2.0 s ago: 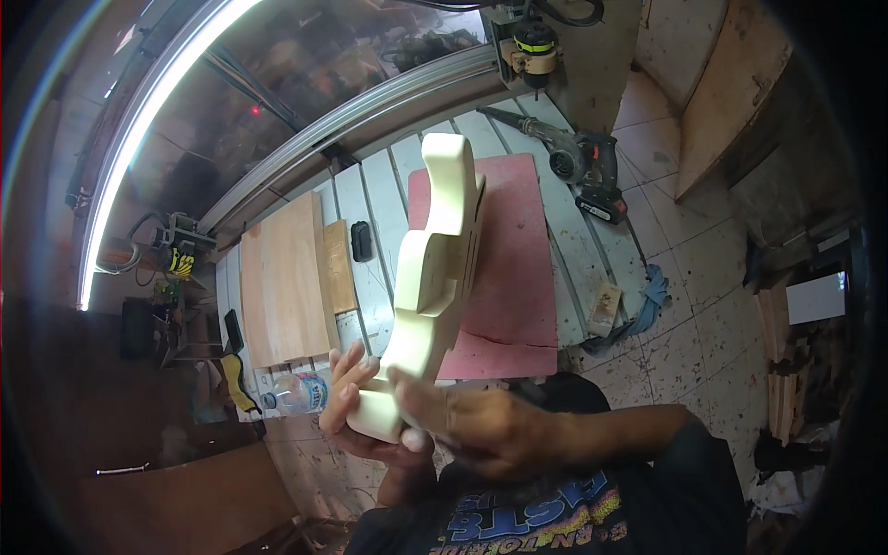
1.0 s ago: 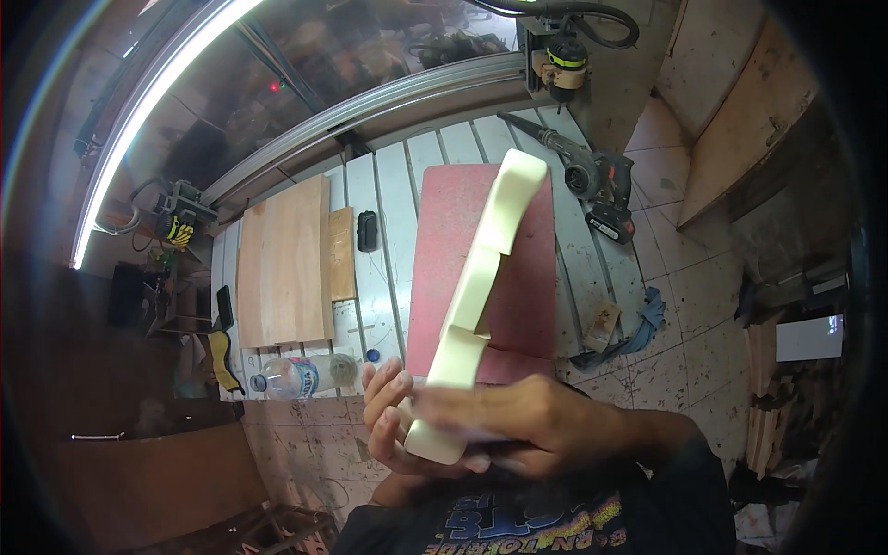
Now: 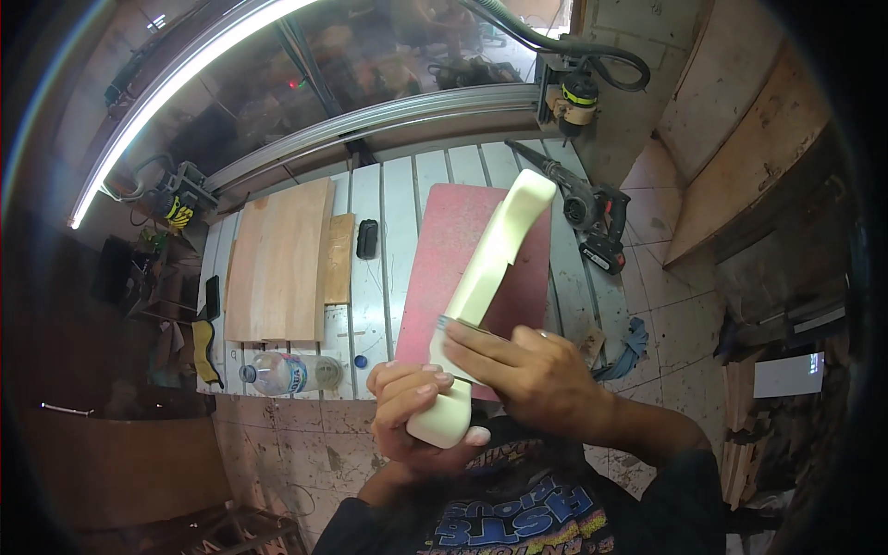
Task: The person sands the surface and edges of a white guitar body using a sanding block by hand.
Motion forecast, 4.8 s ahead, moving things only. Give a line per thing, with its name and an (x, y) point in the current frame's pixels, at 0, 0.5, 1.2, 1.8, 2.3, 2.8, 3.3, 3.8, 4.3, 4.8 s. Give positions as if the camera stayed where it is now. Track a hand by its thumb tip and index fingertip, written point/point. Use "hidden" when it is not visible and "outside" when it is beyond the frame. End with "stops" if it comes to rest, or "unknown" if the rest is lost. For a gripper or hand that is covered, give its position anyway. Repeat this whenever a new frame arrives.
white guitar body: (481, 291) (482, 299) (490, 304) (490, 302) (484, 291) (471, 275) (466, 277) (458, 278) (470, 270) (458, 284)
gray sandpaper pad: (455, 350) (464, 352) (458, 348) (519, 268) (490, 310) (471, 313) (461, 314) (476, 247) (459, 316) (449, 398)
left hand: (502, 435)/(433, 396) (510, 433)/(440, 396) (513, 428)/(449, 395) (514, 432)/(454, 394) (501, 427)/(436, 390) (487, 403)/(422, 351) (479, 404)/(406, 362) (471, 409)/(399, 362) (475, 399)/(404, 352) (457, 416)/(380, 369)
right hand: (490, 379)/(461, 351) (502, 382)/(469, 353) (498, 372)/(467, 346) (534, 313)/(502, 281) (512, 327)/(484, 303) (493, 324)/(472, 289) (505, 313)/(461, 290) (501, 291)/(464, 261) (483, 324)/(453, 306) (465, 423)/(420, 377)

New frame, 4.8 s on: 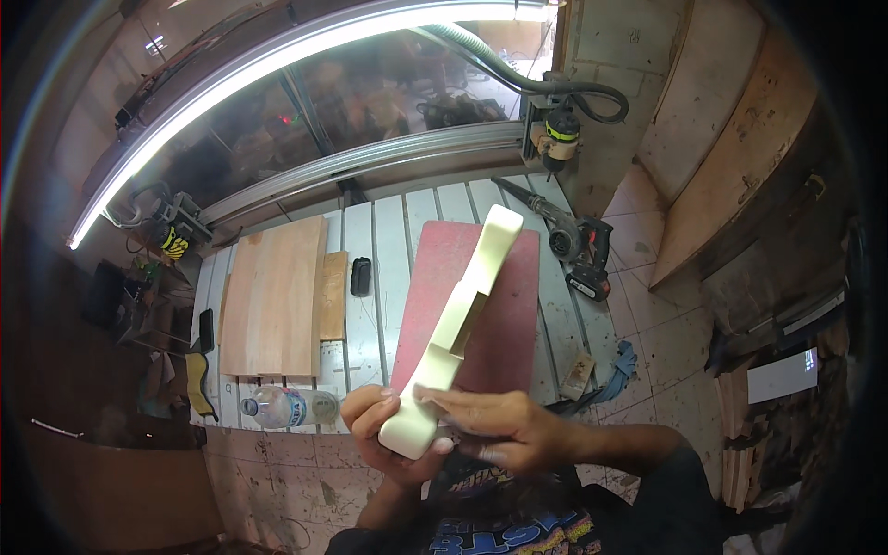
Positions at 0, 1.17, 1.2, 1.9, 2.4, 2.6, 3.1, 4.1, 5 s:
white guitar body: (455, 319) (455, 299) (454, 301) (460, 298) (459, 297) (452, 298) (453, 299) (455, 301) (467, 325)
gray sandpaper pad: (451, 423) (411, 380) (409, 381) (441, 349) (442, 353) (414, 391) (409, 397) (423, 384) (466, 406)
left hand: (459, 439)/(386, 399) (409, 429)/(349, 361) (410, 427)/(350, 359) (427, 421)/(360, 363) (416, 418)/(351, 362) (405, 417)/(343, 358) (409, 427)/(342, 362) (414, 422)/(350, 364) (501, 440)/(421, 415)
right hand: (466, 446)/(424, 405) (426, 441)/(401, 380) (430, 424)/(408, 368) (457, 394)/(426, 344) (442, 401)/(421, 341) (434, 424)/(413, 359) (437, 435)/(404, 368) (433, 430)/(405, 375) (503, 428)/(452, 393)

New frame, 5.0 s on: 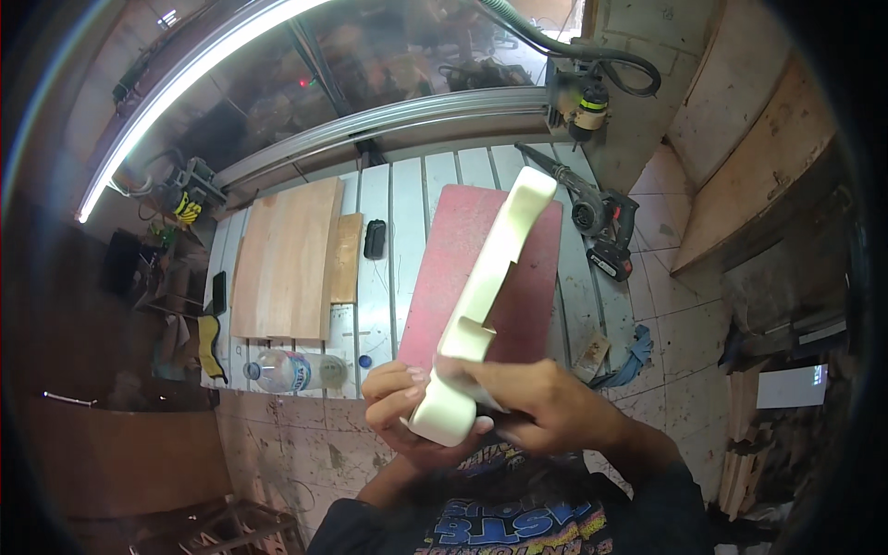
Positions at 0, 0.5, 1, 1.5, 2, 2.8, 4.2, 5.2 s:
white guitar body: (476, 298) (493, 325) (493, 329) (501, 331) (503, 337) (488, 327) (489, 323) (482, 304)
gray sandpaper pad: (469, 386) (517, 395) (521, 391) (535, 398) (538, 402) (534, 355) (520, 398) (494, 353)
left hand: (503, 426)/(418, 393) (516, 444)/(504, 457) (521, 457)/(513, 470) (534, 464)/(516, 474) (544, 465)/(533, 475) (525, 444)/(515, 457) (500, 442)/(481, 452) (488, 422)/(404, 386)
right hand: (507, 412)/(455, 371) (551, 431)/(498, 405) (560, 432)/(504, 412) (575, 414)/(516, 396) (576, 432)/(525, 407) (562, 384)/(523, 353) (546, 420)/(495, 387) (511, 359)/(477, 329)

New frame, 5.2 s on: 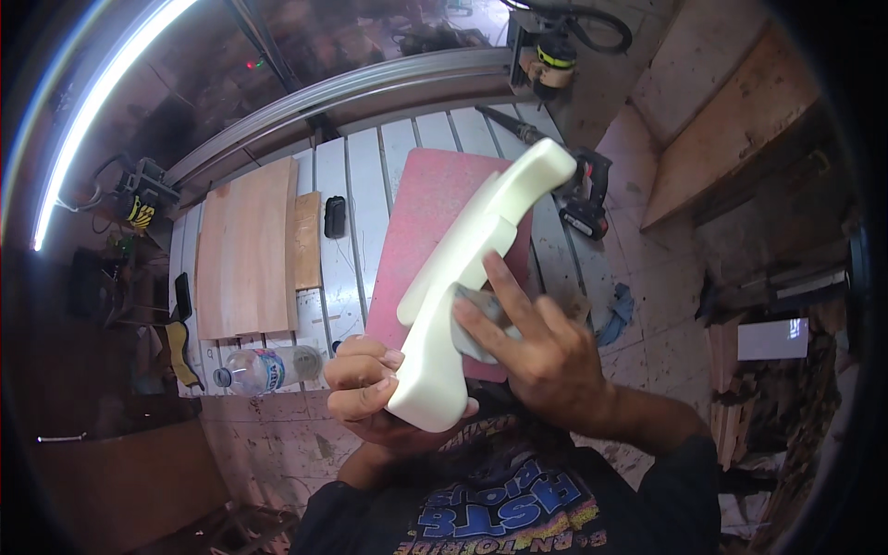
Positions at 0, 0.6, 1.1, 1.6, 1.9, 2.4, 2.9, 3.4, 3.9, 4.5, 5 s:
white guitar body: (461, 271) (467, 277) (469, 257) (465, 250) (457, 235) (449, 214) (437, 210) (418, 222) (422, 227) (405, 233) (397, 210)
gray sandpaper pad: (479, 323) (431, 391) (501, 357) (470, 401) (490, 371) (523, 311) (463, 325) (407, 324) (391, 301) (397, 300) (407, 273)
left hand: (482, 401)/(384, 376) (475, 427)/(380, 391) (444, 393)/(338, 360) (426, 388)/(332, 343) (401, 355)/(326, 295) (420, 305)/(371, 249) (479, 318)/(427, 263) (486, 332)/(429, 275) (452, 345)/(421, 285) (448, 345)/(385, 229) (472, 305)/(448, 250)
right hand: (498, 328)/(457, 299) (465, 407)/(413, 355) (534, 385)/(478, 322) (481, 404)/(395, 327) (510, 370)/(460, 338) (543, 346)/(510, 298) (517, 348)/(449, 348) (474, 366)/(399, 345) (457, 344)/(362, 321) (453, 355)/(369, 335) (464, 325)/(393, 292)

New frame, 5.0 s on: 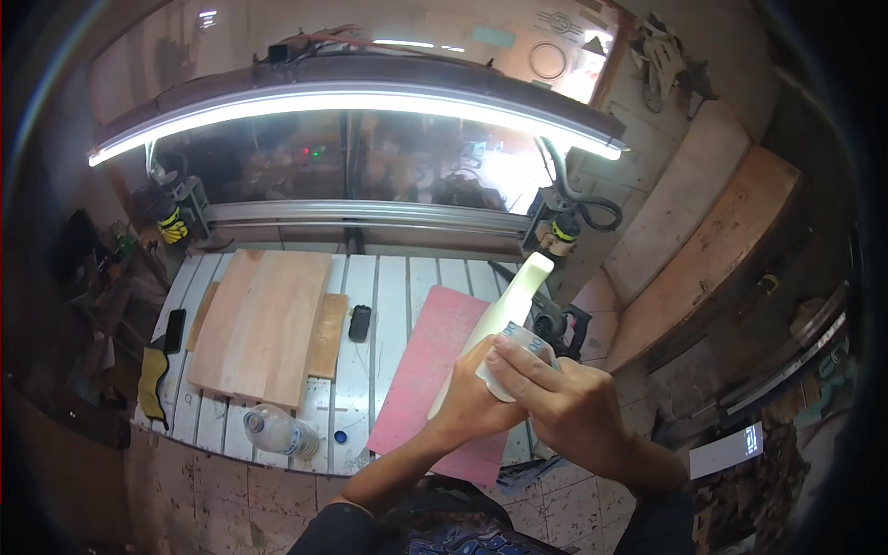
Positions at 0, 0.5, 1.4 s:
left hand: (533, 392)/(526, 355) (532, 384)/(527, 347) (496, 393)/(454, 296)
right hand: (540, 396)/(509, 369) (545, 397)/(514, 374) (518, 394)/(482, 346)

